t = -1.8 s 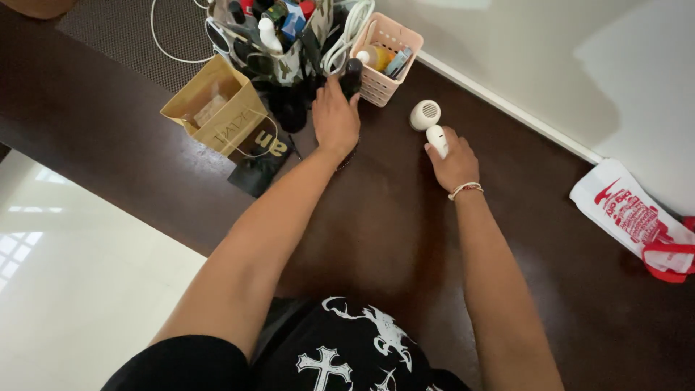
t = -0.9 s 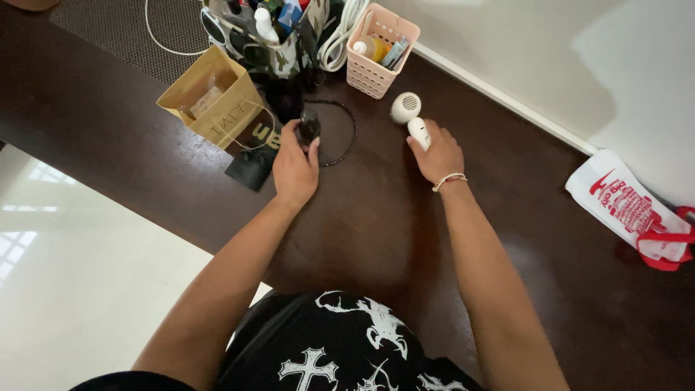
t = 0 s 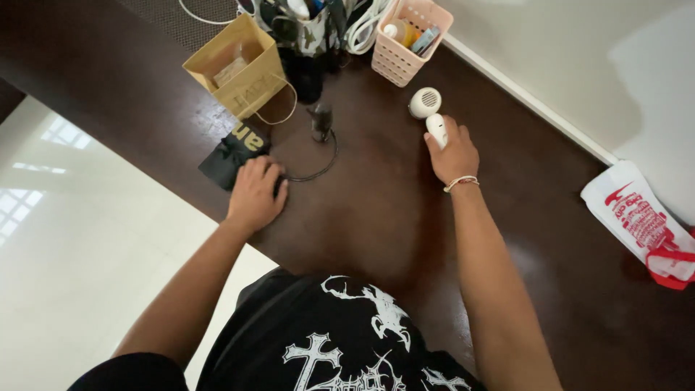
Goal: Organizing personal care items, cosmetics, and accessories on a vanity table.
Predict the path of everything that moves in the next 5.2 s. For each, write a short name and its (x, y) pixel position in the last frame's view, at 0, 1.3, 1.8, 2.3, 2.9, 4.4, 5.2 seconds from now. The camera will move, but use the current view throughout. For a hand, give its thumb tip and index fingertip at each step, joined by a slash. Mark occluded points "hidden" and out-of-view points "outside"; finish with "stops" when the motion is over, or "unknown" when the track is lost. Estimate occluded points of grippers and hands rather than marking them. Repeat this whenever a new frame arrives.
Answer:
white handheld mini vacuum: (431, 117) (437, 106) (447, 82) (456, 64) (439, 96) (451, 73) (439, 77)
thin black headband: (317, 175) (281, 180) stops
black fluffy scrunchie: (307, 81) hidden (288, 75) (293, 94) stops
pink plastic basket with toiletries: (410, 40) (410, 40) (410, 40) (410, 40) (410, 40) (417, 27) (423, 3)
left hand: (286, 183)/(282, 173) (318, 114)/(310, 101) (347, 106)/(327, 81) (406, 143)/(394, 113) (372, 96)/(354, 74) (414, 86)/(423, 46) (419, 48)/(427, 38)
right hand: (427, 137)/(442, 118) (430, 126)/(447, 108) (441, 102)/(457, 87) (449, 83)/(466, 68) (432, 115)/(450, 100) (443, 93)/(464, 71) (431, 98)/(448, 77)

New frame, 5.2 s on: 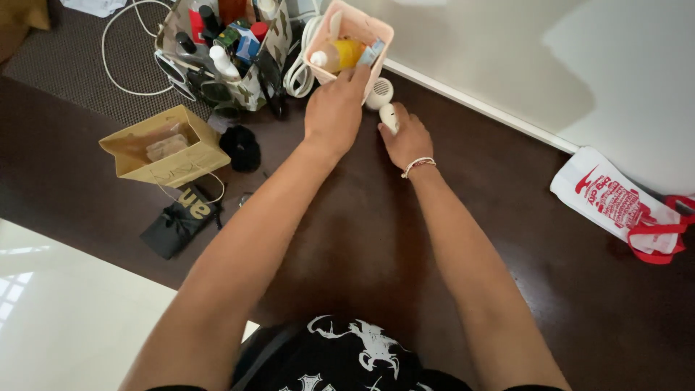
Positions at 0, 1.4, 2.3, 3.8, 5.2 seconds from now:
white handheld mini vacuum: (384, 106) (341, 120) (342, 136) (354, 115) (349, 115)
pink plastic basket with toiletries: (347, 50) (171, 74) (51, 134) (45, 170) (45, 170)
left hand: (354, 88)/(359, 79) (183, 104)/(169, 87) (58, 141)/(27, 124) (364, 205)/(360, 184) (369, 191)/(353, 163)
right hand: (381, 127)/(393, 104) (341, 140)/(350, 118) (341, 155)/(351, 133) (353, 135)/(362, 110) (352, 137)/(357, 108)

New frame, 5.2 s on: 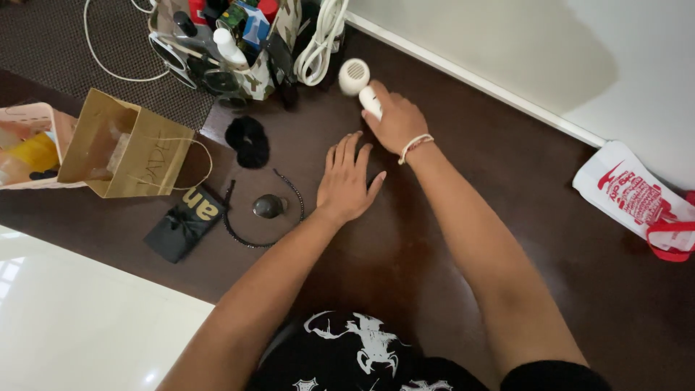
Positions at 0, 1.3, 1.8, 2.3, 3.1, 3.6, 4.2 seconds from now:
white handheld mini vacuum: (363, 90) (371, 108) (404, 69) (385, 96) (420, 78) (398, 109) (407, 76)
right hand: (365, 115)/(372, 83) (378, 131)/(381, 102) (407, 94)/(423, 72) (391, 120)/(406, 99) (419, 94)/(440, 81) (398, 127)/(415, 115) (404, 94)/(424, 84)

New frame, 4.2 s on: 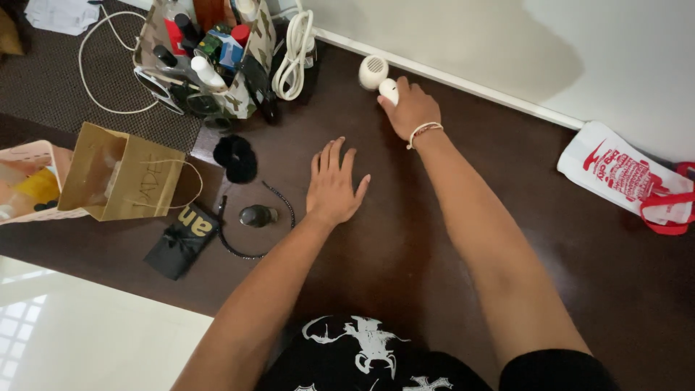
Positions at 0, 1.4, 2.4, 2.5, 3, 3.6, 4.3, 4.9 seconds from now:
white handheld mini vacuum: (382, 83) (376, 72) (380, 77) (380, 77) (381, 78) (382, 74) (377, 84) (374, 101)
left hand: (367, 177)/(351, 149) (354, 158)/(338, 129) stops
right hand: (381, 99)/(400, 89) (380, 92)/(391, 73) (383, 98)/(393, 75) (385, 98)/(395, 77) (385, 99)/(394, 80) (384, 96)/(394, 77) (382, 106)/(387, 91) (382, 124)/(389, 102)

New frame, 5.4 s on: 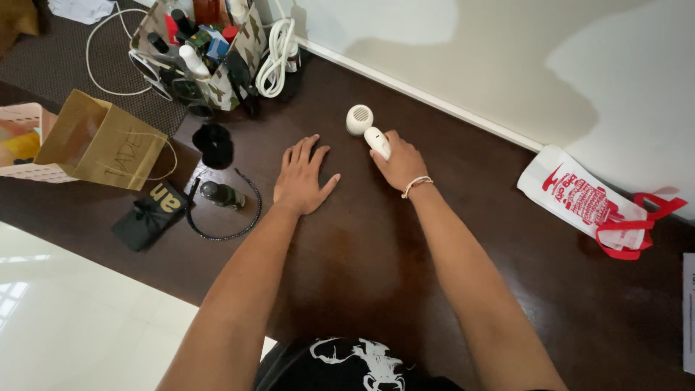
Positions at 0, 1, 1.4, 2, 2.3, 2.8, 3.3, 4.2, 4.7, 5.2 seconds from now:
white handheld mini vacuum: (369, 131) (366, 127) (377, 124) (362, 135) (373, 121) (364, 114) (377, 111) (383, 116) (389, 123) (388, 141)
left hand: (338, 176)/(325, 146) (344, 171)/(328, 143) (349, 170)/(333, 139) stops
right hand: (373, 153)/(385, 141) (361, 136)/(383, 135) (369, 134)/(393, 134) (365, 154)/(380, 141) (372, 139)/(389, 129) (363, 130)/(378, 119) (377, 131)/(391, 119) (382, 135)/(396, 123) (386, 142)/(400, 131) (386, 160)/(400, 147)

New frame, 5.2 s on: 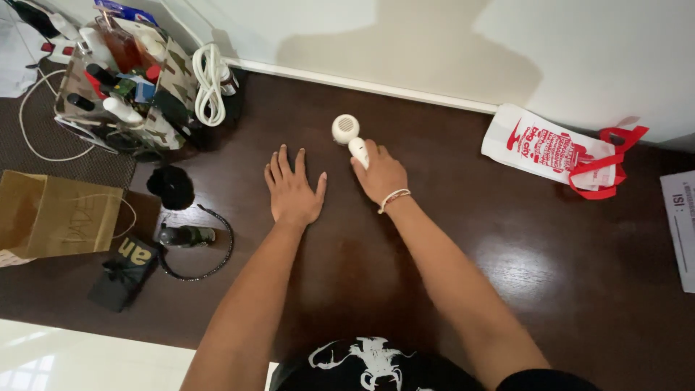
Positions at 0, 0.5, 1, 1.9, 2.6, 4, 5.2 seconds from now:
white handheld mini vacuum: (353, 141) (353, 154) (360, 152) (348, 121) (377, 131) (368, 140) (376, 161)
left hand: (322, 174)/(298, 149) (320, 176)/(298, 150) (319, 178)/(301, 151) (322, 183)/(311, 154) stops
right hand: (355, 160)/(366, 144) (355, 174)/(367, 156) (363, 172)/(375, 154) (351, 140)/(362, 126) (376, 150)/(390, 136) (366, 161)/(381, 145) (378, 180)/(388, 162)

